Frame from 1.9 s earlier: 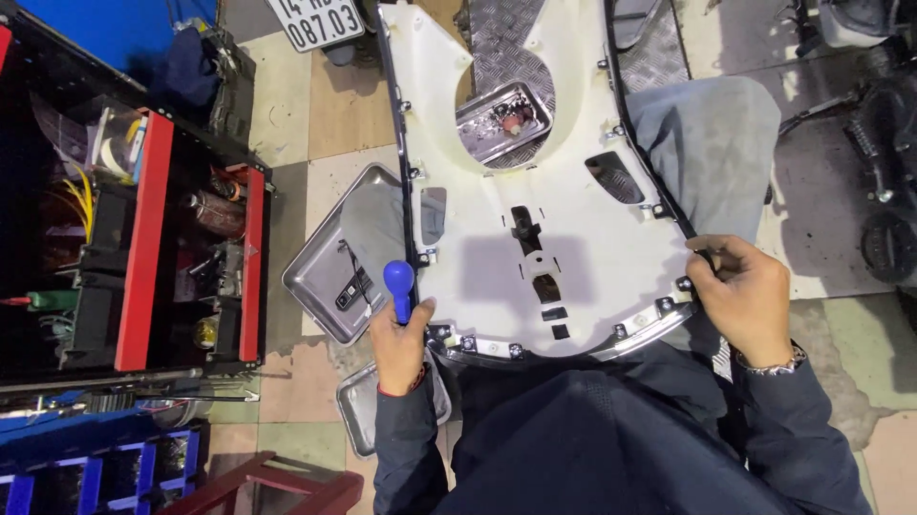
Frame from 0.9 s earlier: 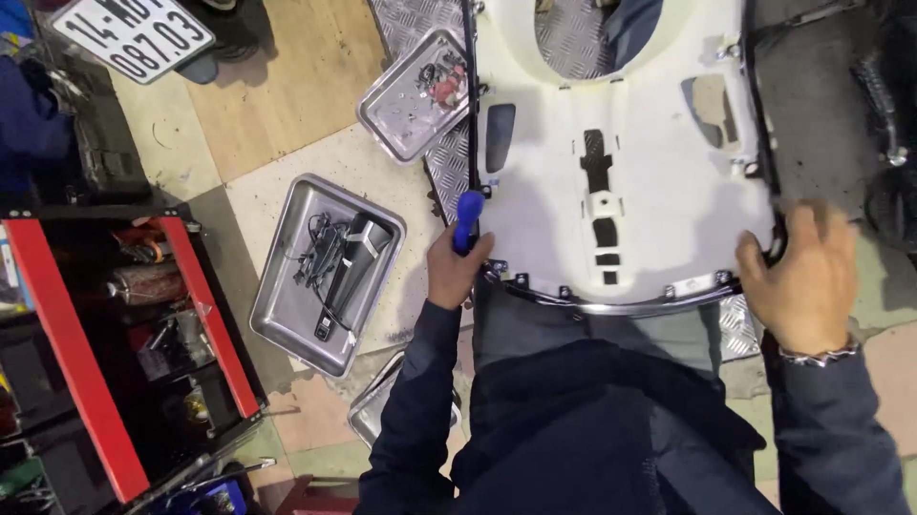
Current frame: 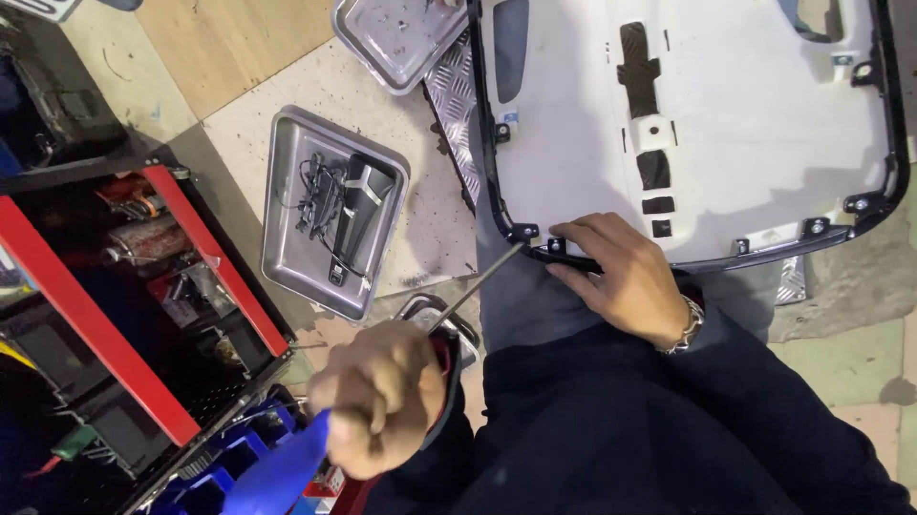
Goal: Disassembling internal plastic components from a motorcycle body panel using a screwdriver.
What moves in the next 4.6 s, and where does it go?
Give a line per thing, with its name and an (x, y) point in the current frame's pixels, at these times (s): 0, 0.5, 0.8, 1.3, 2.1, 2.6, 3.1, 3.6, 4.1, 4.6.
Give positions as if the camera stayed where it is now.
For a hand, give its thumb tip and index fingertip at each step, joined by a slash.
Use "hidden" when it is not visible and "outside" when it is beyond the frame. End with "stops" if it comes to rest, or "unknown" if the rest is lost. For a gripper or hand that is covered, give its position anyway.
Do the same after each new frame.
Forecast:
white motorcycle body panel with black trim: (645, 57) (650, 63) (649, 63) (655, 61) (668, 48) outside outside outside outside outside
blue-handled screwdriver: (341, 415) (390, 390) (401, 375) (526, 436) (559, 433) (562, 284) (616, 245) (617, 263) hidden hidden
left hand: (350, 407)/(370, 431) (412, 385)/(423, 400) (421, 368)/(436, 383) (595, 496)/(536, 456) outside/(543, 445) (583, 338)/(544, 271) (580, 159)/(580, 119) (583, 168)/(580, 123) (585, 174)/(585, 134) (577, 170)/(577, 171)
right hand: (556, 271)/(556, 231) (563, 272)/(560, 231) (562, 271)/(561, 230) (562, 265)/(564, 229) (564, 256)/(557, 219) (538, 365)/(565, 270) (557, 261)/(578, 270) (617, 271)/(612, 232) (602, 234)/(605, 134) (630, 211)/(629, 163)

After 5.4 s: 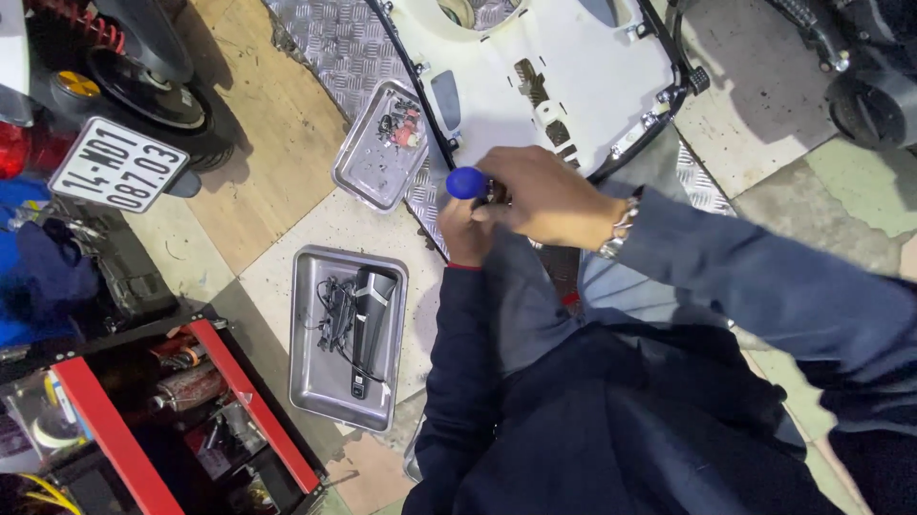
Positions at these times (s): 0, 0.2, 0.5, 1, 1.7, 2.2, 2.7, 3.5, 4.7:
white motorcycle body panel with black trim: (527, 64) (523, 62) (516, 64) (500, 71) (503, 75) (503, 76) (499, 71) (490, 65) (484, 65)
blue-handled screwdriver: (471, 187) (481, 177) (557, 186) (613, 190) (608, 185) (557, 199) (537, 209) (532, 203) (549, 217)
left hand: (507, 211)/(499, 208) (505, 209)/(501, 201) (508, 202)/(502, 195) (427, 195)/(412, 187) (548, 202)/(529, 179) (549, 202)/(550, 188) (548, 196)/(547, 184) (550, 196)/(545, 187) (551, 204)/(550, 190)
right hand: (479, 217)/(474, 185) (480, 201)/(491, 198) (514, 197)/(522, 200) (572, 184)/(569, 189) (571, 175)/(568, 181) (518, 198)/(531, 194) (504, 194)/(492, 197) (518, 232)/(534, 186) (588, 169)/(536, 217)

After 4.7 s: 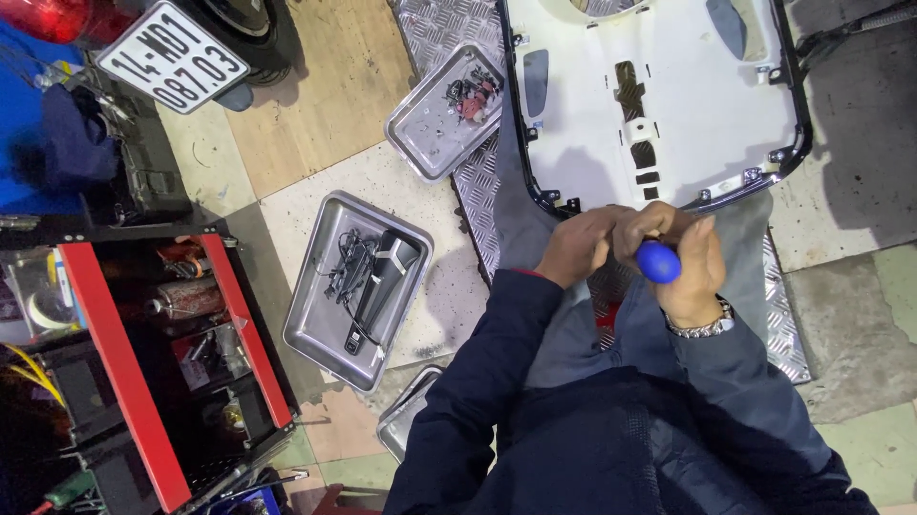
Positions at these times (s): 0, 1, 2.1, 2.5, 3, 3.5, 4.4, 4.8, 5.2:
white motorcycle body panel with black trim: (629, 72) (628, 77) (626, 77) (624, 77) (622, 78) (623, 82) (634, 70) (646, 67) (647, 66)
blue-handled screwdriver: (648, 253) (649, 244) (630, 252) (640, 253) (650, 243) (772, 252) (839, 249) (822, 233) (815, 235)
left hand: (619, 231)/(623, 216) (614, 222)/(618, 208) (610, 225)/(610, 209) (608, 221)/(609, 209) (614, 218)/(609, 203) (461, 176)/(454, 172) (666, 224)/(666, 184) (660, 213)/(654, 203) (659, 213)/(655, 203)
right hand: (715, 217)/(628, 247) (613, 237)/(625, 231) (608, 234)/(616, 232) (609, 233)/(614, 224) (624, 229)/(615, 209) (706, 232)/(711, 212) (789, 218)/(796, 209) (780, 206)/(784, 197) (776, 206)/(782, 196)

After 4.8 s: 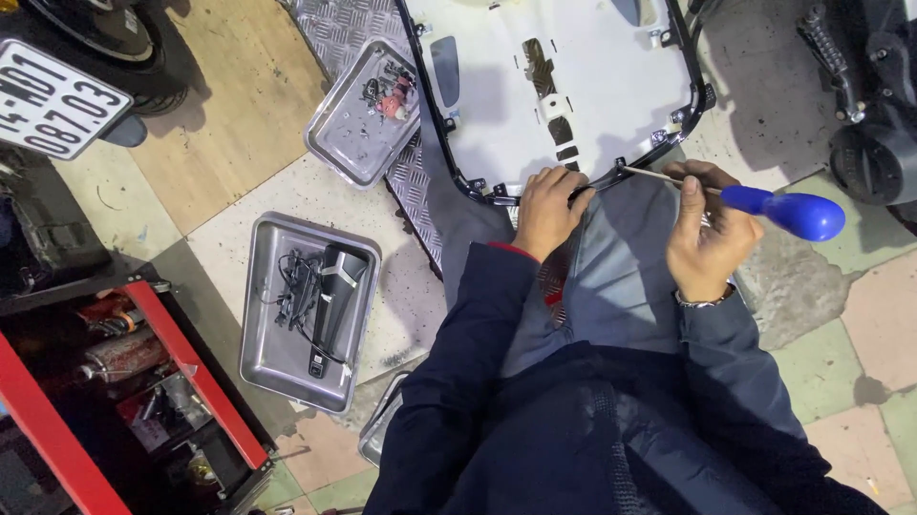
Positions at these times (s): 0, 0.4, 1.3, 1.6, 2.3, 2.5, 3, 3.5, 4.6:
white motorcycle body panel with black trim: (537, 54) (538, 54) (537, 49) (536, 47) (528, 39) (528, 41) (518, 50) (514, 58) (514, 48)
blue-handled screwdriver: (731, 196) (726, 198) (700, 199) (702, 215) (692, 185) (668, 196) (667, 197) hidden (666, 181)
left hand: (590, 192)/(582, 184) (588, 192)/(583, 183) (605, 190)/(596, 156) (624, 186)/(634, 167) (620, 170)/(623, 152) (620, 168)/(624, 154) (640, 192)/(652, 163) (639, 179)/(647, 163) (628, 176)/(640, 159)
right hand: (689, 175)/(692, 165) (687, 175)/(690, 164) (662, 183)/(670, 173) (682, 216)/(767, 168) (665, 169)/(730, 162) (664, 187)/(714, 178) (635, 222)/(721, 179) (706, 243)/(666, 196) (648, 215)/(654, 144)

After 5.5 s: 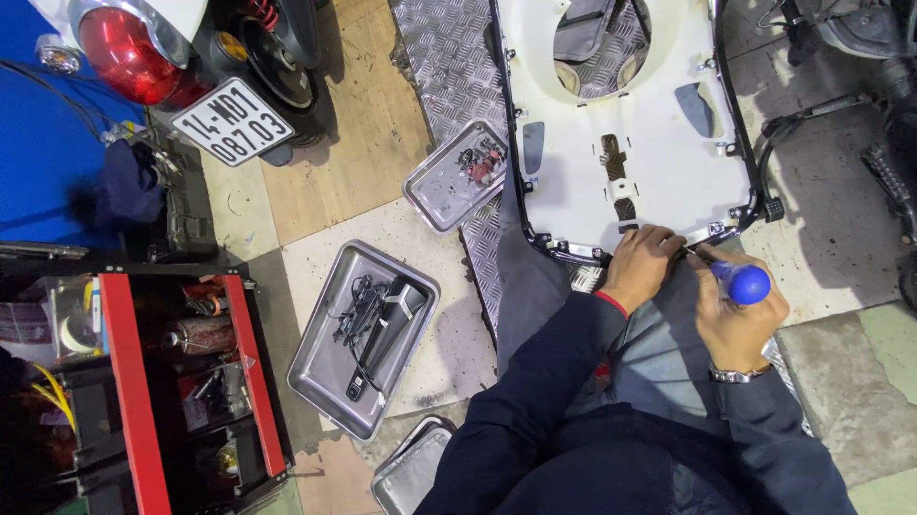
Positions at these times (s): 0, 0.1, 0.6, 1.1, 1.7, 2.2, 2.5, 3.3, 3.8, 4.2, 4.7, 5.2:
white motorcycle body panel with black trim: (610, 129) (609, 129) (606, 130) (595, 131) (595, 131) (617, 124) (642, 124) (626, 119) (621, 118) stops
blue-handled screwdriver: (726, 273) (728, 274) (739, 285) (752, 281) (733, 284) (880, 298) (905, 292) (787, 253) (782, 249) (763, 242) (762, 241) (778, 244)
left hand: (672, 255)/(680, 239) (673, 253)/(680, 239) (676, 250)/(677, 236) (489, 223)/(485, 219) (531, 235)/(520, 226) (656, 252)/(651, 223) (652, 263)/(645, 248) (690, 252)/(653, 238) (686, 248)/(653, 242) stops
right hand: (698, 257)/(710, 245) (696, 260)/(706, 253) (711, 274)/(711, 248) (696, 266)/(705, 253) (695, 247)/(698, 233) (824, 269)/(824, 258) (856, 282)/(849, 283) (788, 228)/(771, 245) (784, 222)/(767, 244) (747, 219)/(742, 254) (736, 214)/(727, 249) (770, 212)/(757, 249)

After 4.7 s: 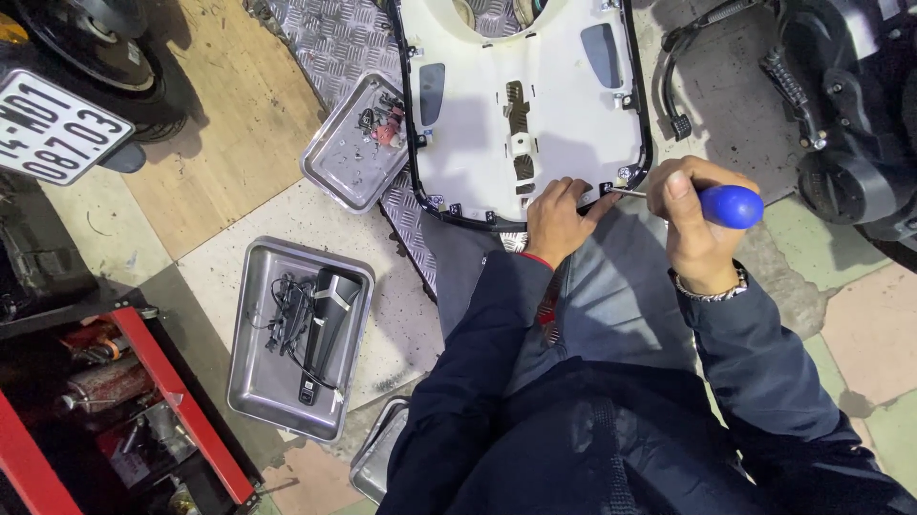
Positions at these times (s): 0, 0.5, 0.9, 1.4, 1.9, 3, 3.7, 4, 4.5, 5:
white motorcycle body panel with black trim: (516, 86) (511, 87) (518, 83) (518, 70) (530, 62) (544, 40) (540, 50) stops
blue-handled screwdriver: (695, 202) (712, 201) (688, 200) (696, 231) (699, 189) (667, 151) (669, 166) (679, 162) (661, 164) (661, 161)
left hand: (615, 196)/(583, 190) (614, 196)/(584, 191) (617, 198)/(587, 193) (610, 198)/(584, 194) (603, 192)/(582, 184) (597, 188)/(579, 175) (589, 187)/(571, 170) stops
right hand: (664, 176)/(660, 212) (701, 168)/(691, 206) (731, 202)/(701, 161) (726, 187)/(698, 240) (702, 154)/(727, 167) (737, 120)/(653, 146) (677, 172)/(711, 165) (625, 199)/(642, 163) (637, 169)/(666, 148) (632, 179)/(664, 166)

